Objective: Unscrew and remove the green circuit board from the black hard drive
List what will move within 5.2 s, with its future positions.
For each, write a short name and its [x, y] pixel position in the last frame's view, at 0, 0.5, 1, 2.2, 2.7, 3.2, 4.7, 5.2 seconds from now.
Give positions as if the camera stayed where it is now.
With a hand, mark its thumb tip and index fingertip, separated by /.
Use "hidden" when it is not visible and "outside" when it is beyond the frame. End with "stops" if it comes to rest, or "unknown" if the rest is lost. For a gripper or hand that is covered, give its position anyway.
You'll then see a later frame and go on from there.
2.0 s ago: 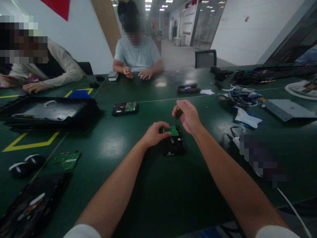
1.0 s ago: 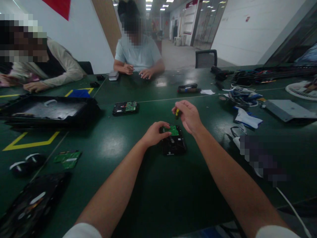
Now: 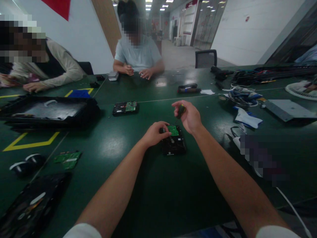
right hand: [182, 98]/[176, 106] [183, 98]/[176, 107] [178, 100]/[174, 108] [183, 98]/[177, 108] [182, 98]/[176, 108] [180, 99]/[175, 108] [177, 101]/[177, 109] [175, 103]/[177, 109]

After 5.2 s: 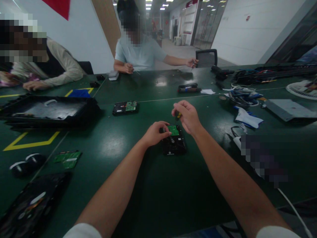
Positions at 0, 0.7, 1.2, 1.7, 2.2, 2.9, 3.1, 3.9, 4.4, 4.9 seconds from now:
right hand: [175, 102]/[177, 109] [178, 100]/[178, 106] [186, 96]/[179, 106] [175, 102]/[181, 104] [176, 102]/[178, 104] [175, 107]/[175, 106] [177, 106]/[176, 106] [182, 105]/[178, 101] [184, 105]/[179, 102] [184, 105]/[184, 100]

